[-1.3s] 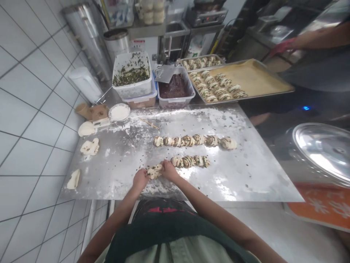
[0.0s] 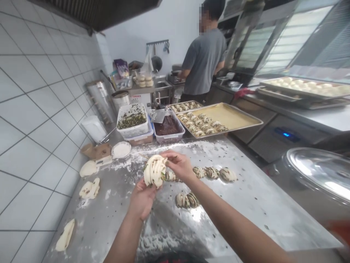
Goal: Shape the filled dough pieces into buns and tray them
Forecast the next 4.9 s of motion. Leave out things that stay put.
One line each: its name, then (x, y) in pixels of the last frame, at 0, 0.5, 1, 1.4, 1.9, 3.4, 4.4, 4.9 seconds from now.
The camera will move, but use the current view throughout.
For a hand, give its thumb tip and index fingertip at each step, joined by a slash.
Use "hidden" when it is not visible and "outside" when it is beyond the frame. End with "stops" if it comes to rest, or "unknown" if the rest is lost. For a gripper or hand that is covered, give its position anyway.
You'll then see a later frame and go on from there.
herb-speckled dough piece: (155, 171) (150, 175) (151, 202) (161, 215) (161, 216) (162, 215) (162, 217) (165, 218)
left hand: (157, 183)/(154, 170) (148, 180)/(145, 172) (150, 208)/(145, 198) (159, 222)/(159, 207) (146, 209)/(148, 199) (162, 217)/(157, 212) (166, 227)/(157, 209) (149, 220)/(146, 206)
right hand: (163, 162)/(161, 158) (153, 184)/(151, 188) (154, 204)/(153, 205) (163, 221)/(167, 217) (159, 201)/(157, 197) (167, 216)/(162, 210) (172, 228)/(163, 206) (174, 209)/(165, 198)

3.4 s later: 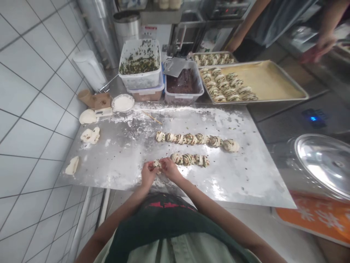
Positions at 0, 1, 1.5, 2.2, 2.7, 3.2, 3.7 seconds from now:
left hand: (157, 167)/(154, 163) (160, 175)/(154, 161) (146, 167)/(145, 157) (151, 153)/(153, 153) (164, 154)/(167, 150) (167, 154)/(171, 152) (155, 152)/(155, 151)
right hand: (163, 168)/(159, 163) (165, 176)/(160, 160) (170, 164)/(164, 154) (164, 155)/(159, 149) (197, 129)/(196, 125) (171, 120)/(172, 121) (180, 148)/(177, 147)

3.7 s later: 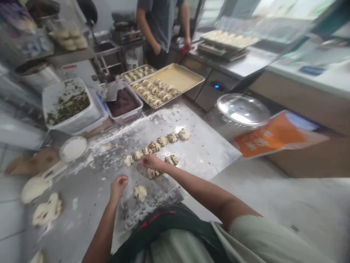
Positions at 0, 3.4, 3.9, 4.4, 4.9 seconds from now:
herb-speckled dough piece: (141, 194) (202, 138) (187, 102) (162, 76) (161, 79)
left hand: (127, 183)/(128, 182) (210, 132)/(207, 132) (195, 94)/(189, 96) (168, 71)/(162, 72) (166, 76)/(158, 77)
right hand: (145, 167)/(142, 167) (247, 121)/(240, 121) (214, 87)/(209, 88) (184, 74)/(181, 75) (172, 70)/(169, 72)

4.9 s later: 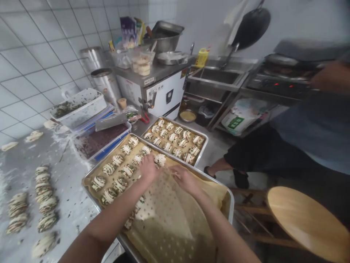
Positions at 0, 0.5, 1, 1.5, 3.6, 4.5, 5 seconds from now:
large pale dough bun: (45, 244) (45, 244) (45, 244) (45, 244) (45, 237) (145, 238) (145, 238)
left hand: (163, 167)/(152, 153) (151, 185)/(141, 174) (145, 190)/(139, 174) (138, 203)/(133, 190) (29, 239)/(34, 242) (136, 237)/(137, 234) (28, 221)/(31, 219)
right hand: (176, 176)/(168, 169) (159, 164)/(148, 161) (155, 176)/(142, 171) (146, 183)/(137, 182) unknown

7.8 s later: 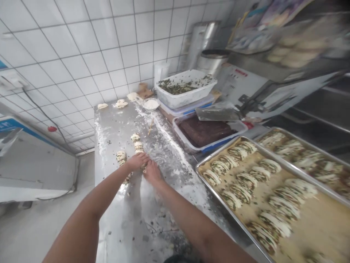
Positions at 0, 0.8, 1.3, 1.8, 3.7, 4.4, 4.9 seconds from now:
striped herb bun: (145, 169) (299, 247) outside outside stops
striped herb bun: (142, 161) (268, 239) (333, 261) outside hidden hidden (338, 261)
left hand: (145, 164)/(151, 163) (296, 260)/(275, 233) outside/(346, 249) outside/(343, 253) (220, 193)/(221, 178) (135, 139)/(143, 135) (136, 146)/(140, 144)
right hand: (146, 172)/(148, 163) outside/(301, 247) outside outside (260, 207)/(244, 193) (138, 153)/(144, 143) (136, 151)/(139, 146)

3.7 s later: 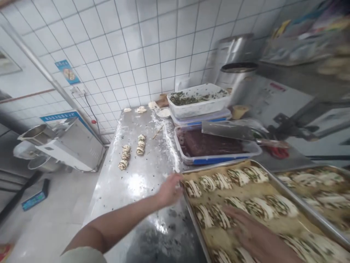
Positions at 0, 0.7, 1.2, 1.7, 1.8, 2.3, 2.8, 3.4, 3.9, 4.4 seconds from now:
striped herb bun: (140, 150) (142, 147) (140, 147) (160, 216) outside outside outside outside hidden hidden
striped herb bun: (141, 145) (143, 143) (140, 143) (154, 204) outside outside outside outside hidden hidden
small striped herb bun: (142, 138) (143, 138) (141, 140) (148, 196) (176, 252) outside outside outside outside hidden
left hand: (179, 189)/(186, 178) (140, 137)/(148, 136) (138, 143)/(142, 142) unknown
right hand: (216, 217)/(205, 200) (138, 148)/(146, 142) (137, 146)/(141, 144) (149, 211)/(154, 202) outside outside outside unknown

